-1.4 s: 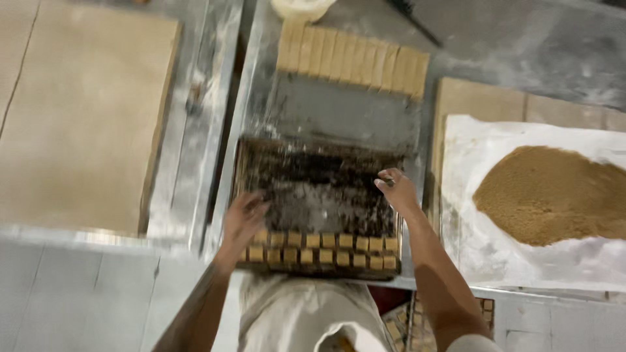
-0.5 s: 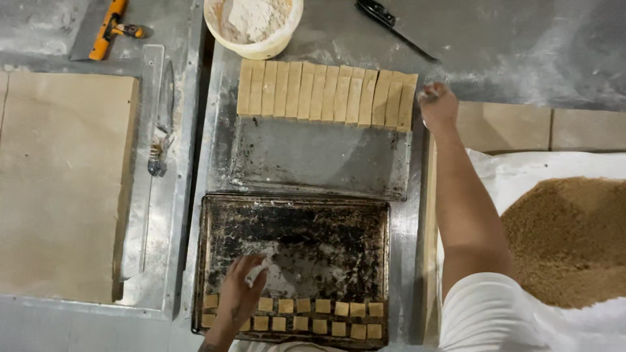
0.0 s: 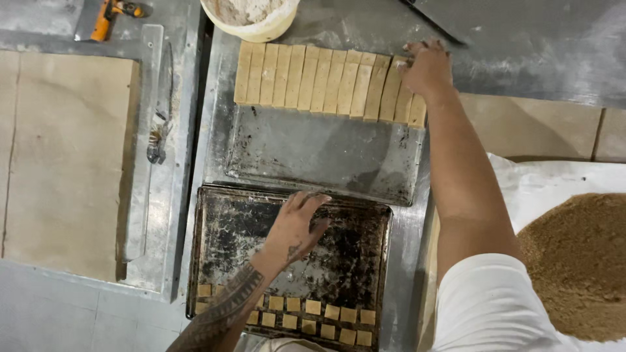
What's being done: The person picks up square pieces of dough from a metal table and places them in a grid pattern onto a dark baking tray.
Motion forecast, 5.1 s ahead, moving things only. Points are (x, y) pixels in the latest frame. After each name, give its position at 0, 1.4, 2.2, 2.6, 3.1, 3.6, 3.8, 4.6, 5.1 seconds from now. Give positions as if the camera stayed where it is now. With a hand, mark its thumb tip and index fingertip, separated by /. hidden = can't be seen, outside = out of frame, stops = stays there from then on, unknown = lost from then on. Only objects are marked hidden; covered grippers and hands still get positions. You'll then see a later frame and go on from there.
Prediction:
gray metal tray: (331, 132) (331, 132) (331, 132) (331, 132) (331, 132) (331, 132) (324, 133) (331, 106) (328, 113)
large slab of dough strips: (311, 79) (311, 79) (311, 79) (311, 79) (311, 79) (311, 79) (307, 87) (298, 71) (286, 95)
block of cut dough strips: (403, 108) (403, 118) (398, 124) (392, 146) (372, 167) (350, 163) (350, 163) (350, 163) (358, 137)
small block of dough squares: (403, 76) (409, 88) (406, 96) (402, 117) (398, 149) (382, 154) (382, 154) (382, 154) (388, 126)
left hand: (325, 221)/(323, 197) (353, 145)/(361, 107) (352, 160)/(360, 122) (351, 152)/(360, 119) (366, 166)/(366, 166) (296, 154)/(292, 150) (238, 152)/(224, 149) (254, 149)/(235, 139) (352, 157)/(334, 136)
right hand: (401, 67)/(412, 46) (404, 79)/(414, 63) (397, 88)/(410, 67) (395, 114)/(404, 96) (400, 142)/(412, 132) (404, 148)/(420, 139) (420, 153)/(430, 152) (438, 102)/(442, 98) (398, 123)/(404, 115)

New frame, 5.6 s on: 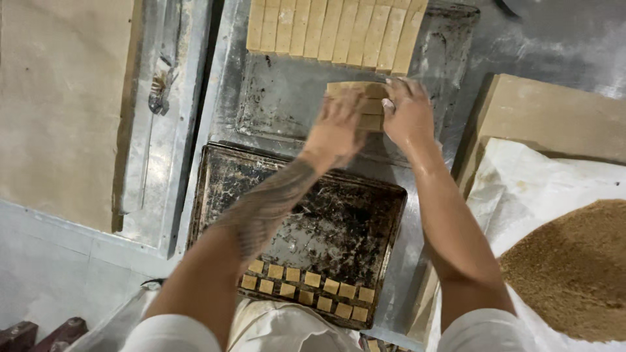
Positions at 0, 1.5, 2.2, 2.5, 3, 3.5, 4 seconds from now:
small block of dough squares: (379, 106) (375, 127) (417, 119) (421, 128) (425, 141) (336, 217) (330, 219)
left hand: (360, 130)/(356, 92) (352, 134)/(353, 99) (393, 132)/(395, 109) (400, 127)/(397, 109) (411, 143)/(411, 133) (318, 226)/(328, 203) (310, 239)/(312, 223)
right hand: (386, 102)/(392, 81) (370, 146)/(380, 113) (429, 125)/(434, 92) (436, 134)/(432, 107) (430, 155)/(428, 138) (343, 232)/(343, 205) (339, 241)/(344, 223)

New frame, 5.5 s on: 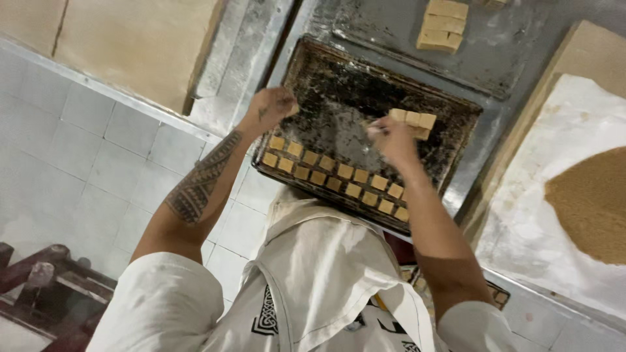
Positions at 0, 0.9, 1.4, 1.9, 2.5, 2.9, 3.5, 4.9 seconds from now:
dough square: (291, 109) hidden hidden (285, 125) stops
dough square: (374, 129) (316, 133) stops
left hand: (295, 104)/(294, 104) (287, 132)/(295, 111) (299, 138)/(305, 120) (396, 117)/(402, 104) (398, 114)/(401, 107) (404, 117)/(414, 101) (406, 116)/(409, 113) (328, 152)/(338, 133)
right hand: (371, 129)/(374, 125) (308, 138)/(317, 118) (330, 142)/(337, 127) (429, 119)/(430, 109) (431, 118)/(427, 114) (434, 122)/(437, 108) (436, 128)/(439, 116) (351, 159)/(358, 137)

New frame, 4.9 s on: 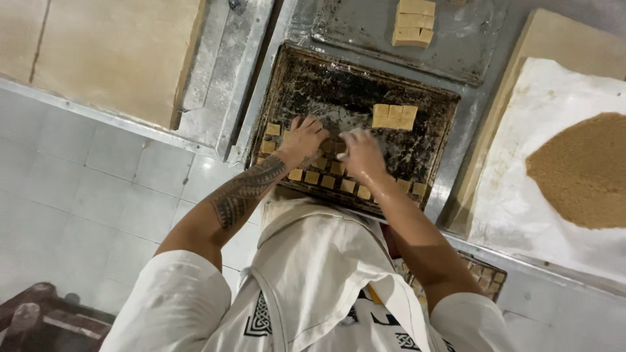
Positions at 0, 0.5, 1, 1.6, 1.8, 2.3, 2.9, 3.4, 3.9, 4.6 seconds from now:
dough square: (331, 147) hidden hidden hidden hidden hidden hidden (344, 151) stops
dough square: (342, 149) (353, 152) (363, 156) stops
dough square: hidden hidden hidden hidden hidden hidden hidden (378, 116) (380, 158) (381, 161)
dough square: hidden hidden hidden hidden hidden hidden hidden (410, 123) (398, 162) (397, 164)
left hand: (318, 153)/(325, 134) (335, 153)/(344, 141) (378, 113)/(384, 100) (380, 111)/(385, 98) (379, 113)/(382, 103) (375, 123)/(381, 107) (371, 128)/(375, 123) (379, 115)/(379, 118) (372, 163)/(379, 150) (383, 124)/(387, 107)
right hand: (341, 157)/(345, 135) (358, 161)/(365, 146) (410, 116)/(412, 102) (409, 118)/(407, 100) (408, 120)/(403, 105) (401, 126)/(401, 112) (402, 124)/(399, 120) (410, 124)/(413, 123) (397, 171)/(404, 157) (411, 126)/(412, 119)

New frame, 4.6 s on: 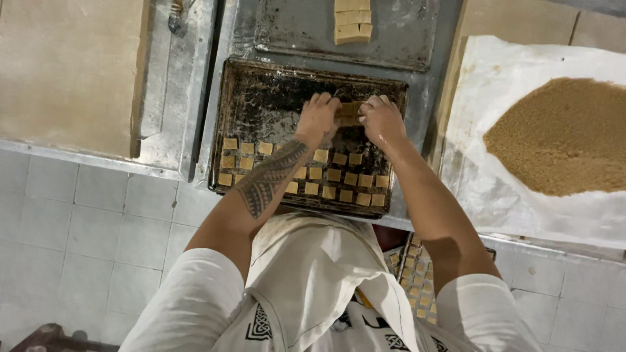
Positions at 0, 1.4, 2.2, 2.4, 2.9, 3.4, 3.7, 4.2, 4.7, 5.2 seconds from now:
dough square: hidden hidden (333, 107) (349, 118) (362, 141) (373, 163) stops
dough square: hidden hidden (356, 119) (358, 123) (374, 142) (389, 159) stops
left hand: (335, 122)/(337, 105) (326, 109)/(325, 109) (327, 107)/(324, 116) (340, 119)/(342, 125) (374, 164)/(376, 157) (356, 171)/(358, 147) (366, 171)/(371, 150) (345, 128)/(342, 119) (327, 130)/(324, 124) (338, 136)/(335, 129)
right hand: (362, 121)/(363, 113) (355, 109)/(351, 104) (351, 115)/(354, 115) (352, 124)/(357, 120) (391, 161)/(391, 152) (385, 169)/(392, 150) (388, 168)/(391, 153) (365, 131)/(368, 122) (360, 123)/(359, 113) (360, 125)/(362, 116)

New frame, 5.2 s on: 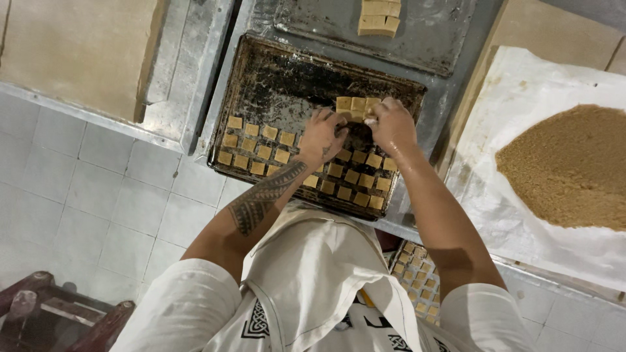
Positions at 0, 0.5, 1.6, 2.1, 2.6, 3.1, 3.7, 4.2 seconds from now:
small block of dough squares: (356, 109) (356, 109) (357, 108) (358, 109) (359, 110) (359, 110) (359, 110) (365, 96)
dough square: hidden hidden (383, 108) (379, 112) (400, 127) (399, 125) (394, 148) hidden
left hand: (345, 129)/(344, 122) (340, 136)/(339, 133) (355, 145)/(367, 124) (352, 148)/(362, 125) (349, 145)/(355, 122) (333, 143)/(336, 123) (340, 134)/(338, 115) (347, 99)/(362, 76)
right hand: (371, 122)/(374, 113) (374, 121)/(378, 114) (380, 107)/(385, 100) (376, 113)/(380, 108) (404, 117)/(410, 113) (395, 128)/(402, 126) (390, 155)/(398, 134) (368, 114)/(381, 83)

